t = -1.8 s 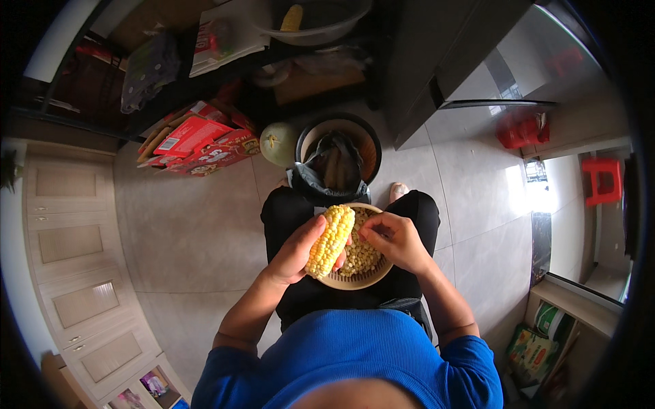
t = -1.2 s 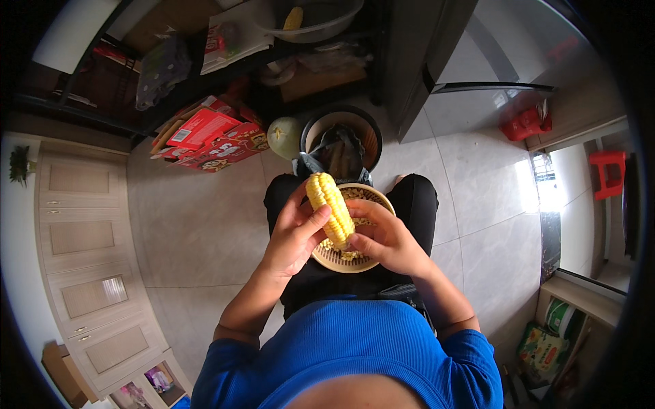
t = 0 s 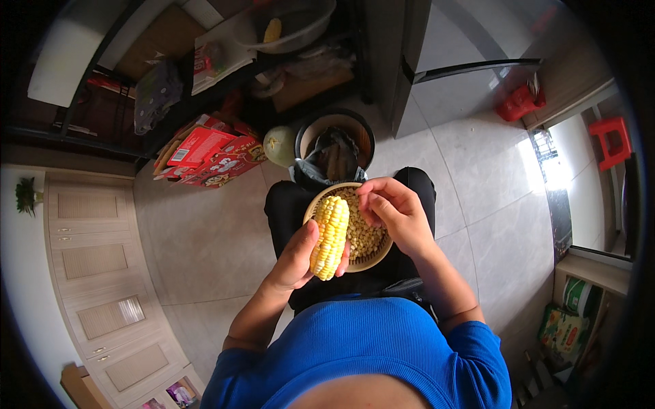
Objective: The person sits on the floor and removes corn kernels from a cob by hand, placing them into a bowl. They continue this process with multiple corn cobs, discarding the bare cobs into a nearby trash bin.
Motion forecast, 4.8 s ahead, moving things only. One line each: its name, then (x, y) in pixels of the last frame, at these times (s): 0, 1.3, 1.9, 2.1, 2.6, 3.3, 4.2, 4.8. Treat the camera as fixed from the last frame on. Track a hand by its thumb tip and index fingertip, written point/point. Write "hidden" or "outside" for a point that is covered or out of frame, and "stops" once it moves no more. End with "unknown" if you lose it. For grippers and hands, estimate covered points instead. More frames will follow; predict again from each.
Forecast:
yellow corn cob: (330, 237) (306, 204) (314, 211) (321, 211) (320, 213) (315, 206) stops
left hand: (309, 220)/(347, 227) (279, 189)/(311, 181) (305, 189)/(315, 191) (310, 190)/(320, 193) (307, 191)/(321, 195) (298, 184)/(313, 189) (305, 188)/(313, 189) (299, 184)/(319, 191)
right hand: (369, 198)/(357, 188) (331, 236)/(331, 221) (341, 229)/(339, 215) (349, 229)/(345, 216) (347, 228)/(342, 221) (343, 228)/(344, 212) (341, 223)/(341, 213) (340, 230)/(346, 211)

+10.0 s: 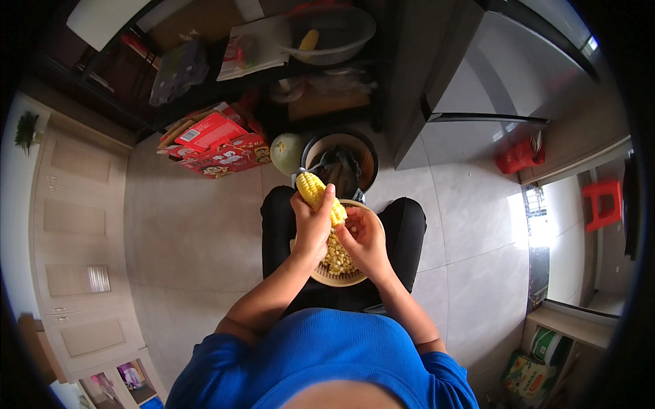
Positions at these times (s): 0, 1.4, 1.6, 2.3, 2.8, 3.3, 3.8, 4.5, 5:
yellow corn cob: (321, 198) (325, 194) (327, 194) (323, 197) (317, 198) (313, 197) (312, 198) (310, 197) (306, 196)
left hand: (328, 188)/(315, 188) (337, 188)/(313, 181) (339, 189)/(313, 180) (330, 186)/(317, 184) (323, 186)/(315, 189) (319, 185)/(311, 185) (321, 190)/(310, 182) (321, 191)/(304, 181) (317, 190)/(302, 181)
right hand: (339, 227)/(345, 212) (348, 219)/(347, 210) (350, 217)/(347, 210) (348, 226)/(347, 207) (339, 223)/(344, 207) (340, 222)/(340, 204) (341, 213)/(340, 204) (339, 213)/(336, 203) (337, 211)/(334, 203)

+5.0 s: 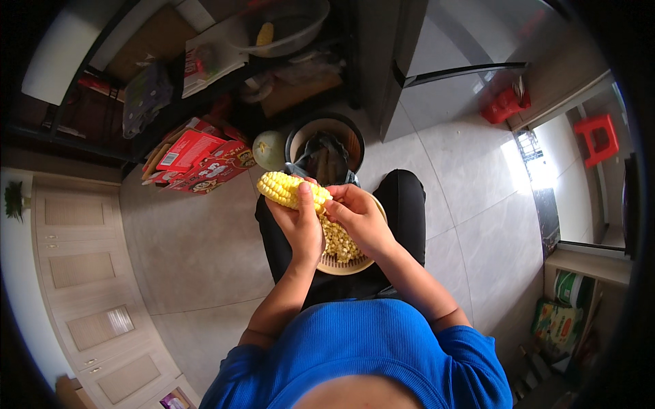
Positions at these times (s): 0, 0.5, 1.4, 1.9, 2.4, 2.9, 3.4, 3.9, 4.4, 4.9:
yellow corn cob: (294, 193) (296, 193) (302, 183) (304, 181) (300, 182) (302, 188) (296, 199) (294, 198) (291, 196) (296, 191)
left hand: (302, 185)/(286, 179) (303, 184)/(290, 179) (308, 177)/(295, 168) (312, 178)/(294, 168) (305, 176)/(296, 167) (287, 179)/(304, 168) (284, 181)/(298, 180) (282, 182)/(296, 182) (283, 180)/(292, 182) (278, 174)/(297, 177)
right hand: (328, 202)/(324, 193) (330, 206)/(325, 195) (327, 207)/(329, 195) (329, 207)/(328, 195) (332, 205)/(331, 197) (339, 229)/(336, 222) (329, 215)/(327, 205) (325, 216)/(324, 203) (324, 213)/(331, 202) (329, 206)/(338, 199)

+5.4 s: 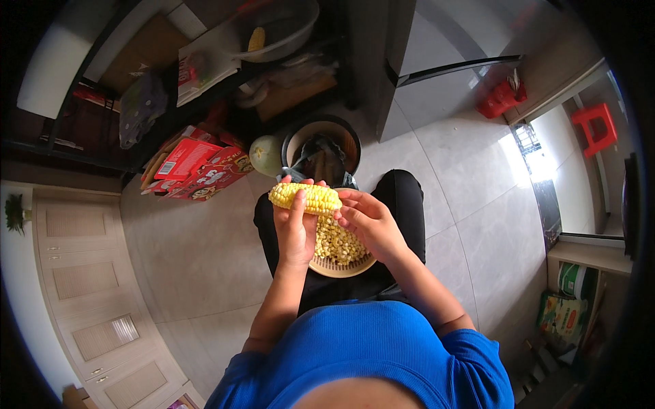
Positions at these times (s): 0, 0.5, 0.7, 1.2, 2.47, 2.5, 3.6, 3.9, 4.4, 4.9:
yellow corn cob: (305, 198) (322, 218) (328, 229) (330, 222) (329, 224) (329, 224) (329, 230) (329, 228) (318, 222) (319, 225)
left hand: (298, 192)/(293, 176) (326, 233)/(317, 206) (342, 237)/(335, 209) (343, 233)/(333, 199) (343, 235)/(338, 205) (343, 235)/(338, 205) (339, 247)/(336, 213) (342, 244)/(337, 211) (336, 235)/(323, 206) (324, 233)/(317, 204)
right hand: (345, 209)/(339, 193) (350, 220)/(344, 205) (351, 224)/(344, 215) (348, 224)/(344, 210) (348, 227)/(343, 215) (348, 227)/(343, 214) (348, 236)/(340, 218) (353, 233)/(342, 212) (352, 231)/(345, 219) (343, 222)/(337, 212)

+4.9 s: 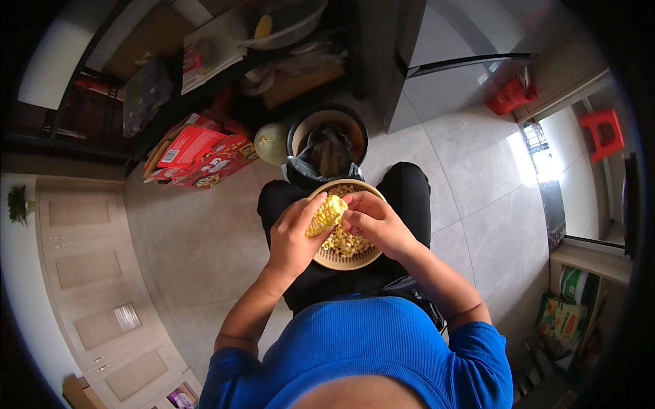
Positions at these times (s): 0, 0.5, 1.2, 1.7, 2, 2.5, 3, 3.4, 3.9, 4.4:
left hand: (328, 224)/(323, 194) (329, 223)/(328, 192) (327, 217)/(324, 188) (331, 216)/(325, 184) (332, 220)/(332, 189) (331, 219)/(330, 187) (333, 224)/(335, 193) (335, 221)/(336, 188) stops

